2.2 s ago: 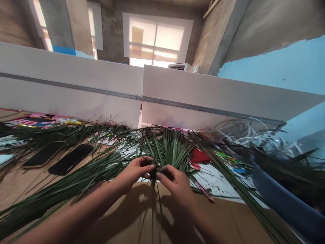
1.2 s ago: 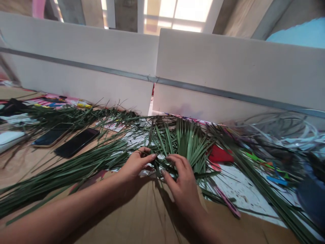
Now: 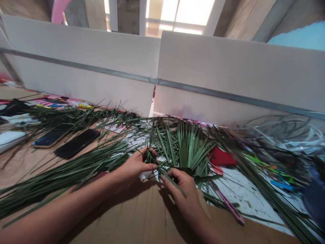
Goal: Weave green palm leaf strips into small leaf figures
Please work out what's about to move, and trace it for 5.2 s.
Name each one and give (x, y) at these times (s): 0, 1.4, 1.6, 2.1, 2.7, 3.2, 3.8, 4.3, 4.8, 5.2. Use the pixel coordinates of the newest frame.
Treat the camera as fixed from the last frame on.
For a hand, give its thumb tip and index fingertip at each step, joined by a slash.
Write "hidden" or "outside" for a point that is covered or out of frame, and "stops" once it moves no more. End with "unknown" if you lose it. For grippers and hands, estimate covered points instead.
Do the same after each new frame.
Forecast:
small woven green palm leaf figure: (157, 165) (157, 170) (155, 168) (157, 166) (159, 169) (161, 170) (161, 173) (160, 174) (160, 174) (164, 172)
left hand: (159, 167)/(154, 156) (160, 165)/(157, 157) (158, 158)/(155, 158) (160, 159)/(158, 157) (158, 167)/(159, 158) (155, 160)/(158, 149) (166, 172)/(162, 176) (158, 171)/(156, 168) (154, 173)/(158, 172) (158, 175)/(166, 166)
right hand: (162, 175)/(165, 185) (163, 181)/(165, 186) (162, 177)/(165, 185) (162, 174)/(163, 176) (166, 169)/(165, 175) (168, 168)/(170, 169) (166, 170)/(166, 169) (169, 169)/(167, 170) (163, 170)/(165, 173) (168, 168)/(165, 169)

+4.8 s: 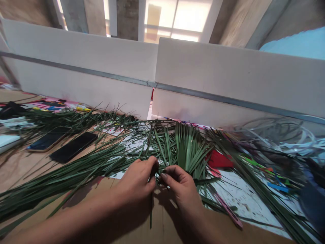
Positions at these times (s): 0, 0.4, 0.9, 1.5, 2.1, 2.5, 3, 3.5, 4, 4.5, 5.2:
small woven green palm leaf figure: (158, 178) (162, 176) (162, 176) (162, 176) (161, 180) (160, 178) (158, 179) (158, 180) (155, 184) stops
left hand: (153, 177)/(157, 175) (156, 179)/(165, 170) (156, 176)/(164, 169) (153, 172)/(163, 172) (159, 171)/(164, 176) (154, 172)/(157, 175) (154, 174)/(156, 177) (153, 177)/(157, 180) (148, 181)/(153, 181) (149, 184)/(153, 185) (152, 183)/(154, 183)
right hand: (161, 174)/(164, 177) (166, 172)/(163, 173) (167, 172)/(160, 171) (166, 171)/(167, 172) (165, 171)/(165, 171) (164, 174)/(160, 172) (163, 175)/(162, 177) (162, 177)/(160, 179) (162, 184)/(159, 187) (161, 187)/(158, 190) (161, 182)/(159, 182)

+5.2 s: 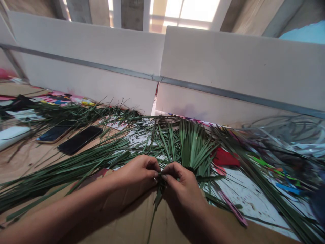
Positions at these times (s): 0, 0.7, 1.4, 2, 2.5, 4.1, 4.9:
small woven green palm leaf figure: (160, 180) (160, 174) (162, 176) (163, 171) (165, 169) (171, 167) (170, 170)
left hand: (155, 178)/(158, 177) (156, 168)/(158, 170) (158, 171)/(164, 173) (160, 165)/(167, 167) (159, 165)/(164, 167) (159, 145)/(166, 168) (172, 179)/(163, 175)
right hand: (165, 176)/(162, 177) (166, 171)/(166, 175) (167, 171)/(163, 177) (166, 174)/(164, 167) (169, 175)/(167, 174) (179, 164)/(177, 168) (177, 166)/(173, 170)

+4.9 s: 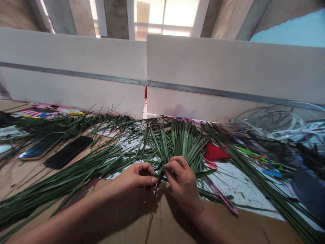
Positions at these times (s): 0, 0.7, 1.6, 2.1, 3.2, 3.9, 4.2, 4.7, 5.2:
small woven green palm leaf figure: (160, 172) (160, 170) (159, 171) (158, 171) (157, 170) (155, 172) (155, 170) (154, 166) (158, 167)
left hand: (162, 181)/(154, 178) (157, 167)/(163, 182) (157, 174)/(156, 178) unknown
right hand: (168, 167)/(164, 172) (169, 166)/(165, 170) (164, 166)/(167, 175) (164, 172)/(165, 173) (170, 167)/(168, 165) (158, 174)/(154, 173) (162, 167)/(160, 168) (167, 160)/(167, 161) (169, 158)/(169, 156)

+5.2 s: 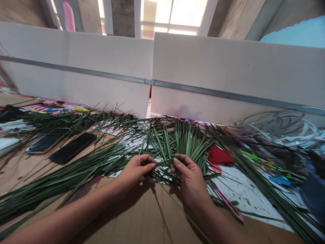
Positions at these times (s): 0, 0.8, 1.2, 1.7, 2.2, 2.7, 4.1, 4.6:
left hand: (159, 165)/(156, 167) (156, 166)/(152, 164) (157, 169)/(155, 174) (158, 167)/(153, 172) (162, 169)/(158, 170) (165, 171)/(162, 174) (163, 168)/(160, 174) (161, 168)/(160, 174)
right hand: (173, 159)/(174, 157) (167, 168)/(165, 166) (169, 165)/(168, 162) (164, 172)/(162, 173) (161, 173)/(159, 175) (165, 170)/(165, 174) (161, 170)/(163, 174) (166, 173)/(164, 177)

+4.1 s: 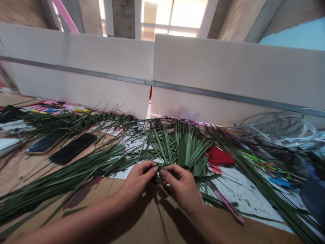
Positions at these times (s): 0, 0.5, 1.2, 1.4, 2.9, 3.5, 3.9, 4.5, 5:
left hand: (163, 169)/(160, 174) (162, 169)/(160, 175) (158, 166)/(154, 169) (160, 169)/(157, 170) (164, 169)/(159, 172) (164, 172)/(156, 172) (166, 174)/(159, 175) (162, 175)/(161, 176) (163, 176)/(162, 176)
right hand: (161, 170)/(163, 175) (166, 173)/(164, 178) (165, 177)/(158, 173) (166, 174)/(161, 176) (166, 173)/(165, 173) stops

